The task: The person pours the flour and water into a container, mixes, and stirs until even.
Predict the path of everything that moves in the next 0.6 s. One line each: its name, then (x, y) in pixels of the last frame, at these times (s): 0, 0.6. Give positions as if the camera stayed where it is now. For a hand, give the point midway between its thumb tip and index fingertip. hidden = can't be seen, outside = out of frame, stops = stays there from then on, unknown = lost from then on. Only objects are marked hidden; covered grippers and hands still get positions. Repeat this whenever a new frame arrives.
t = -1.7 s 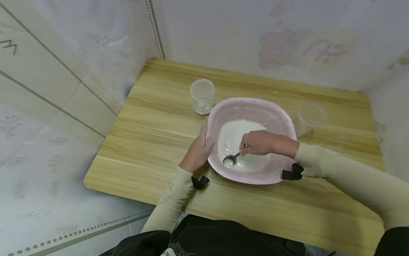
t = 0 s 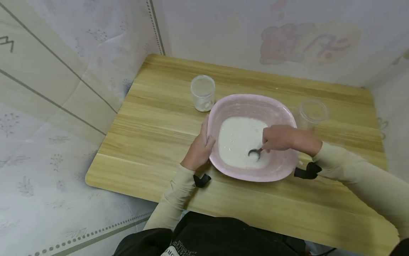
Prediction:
small metal spoon: (258, 152) (246, 117)
right hand: (260, 147) (251, 121)

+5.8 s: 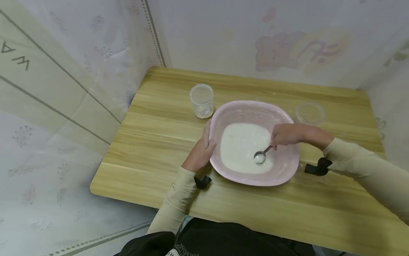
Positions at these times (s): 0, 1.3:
small metal spoon: (263, 154) (267, 144)
right hand: (266, 148) (270, 137)

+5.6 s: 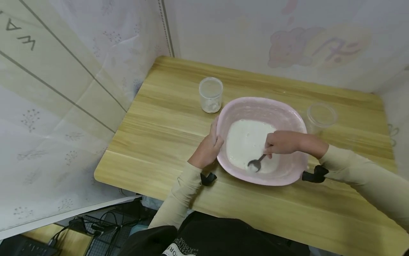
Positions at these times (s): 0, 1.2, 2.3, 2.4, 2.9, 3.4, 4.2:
small metal spoon: hidden (236, 151) (245, 128) (251, 122) (237, 150) (237, 137) (237, 134)

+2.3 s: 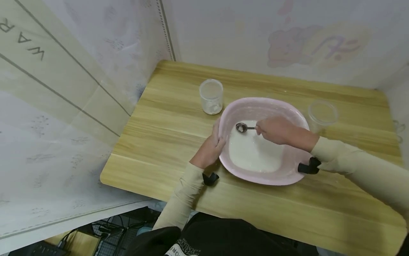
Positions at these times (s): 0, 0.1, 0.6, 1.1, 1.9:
small metal spoon: (246, 128) (251, 121) (238, 150) (238, 137) (237, 134)
right hand: (254, 131) (256, 128) (248, 149) (248, 143) (247, 139)

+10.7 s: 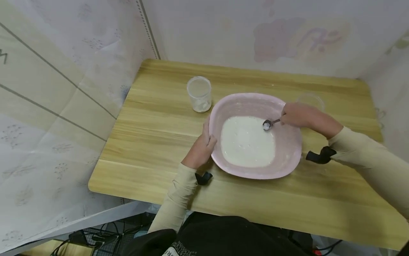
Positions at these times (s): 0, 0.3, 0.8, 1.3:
small metal spoon: (271, 123) (244, 116) (242, 155) hidden
right hand: (276, 122) (252, 115) (254, 147) unknown

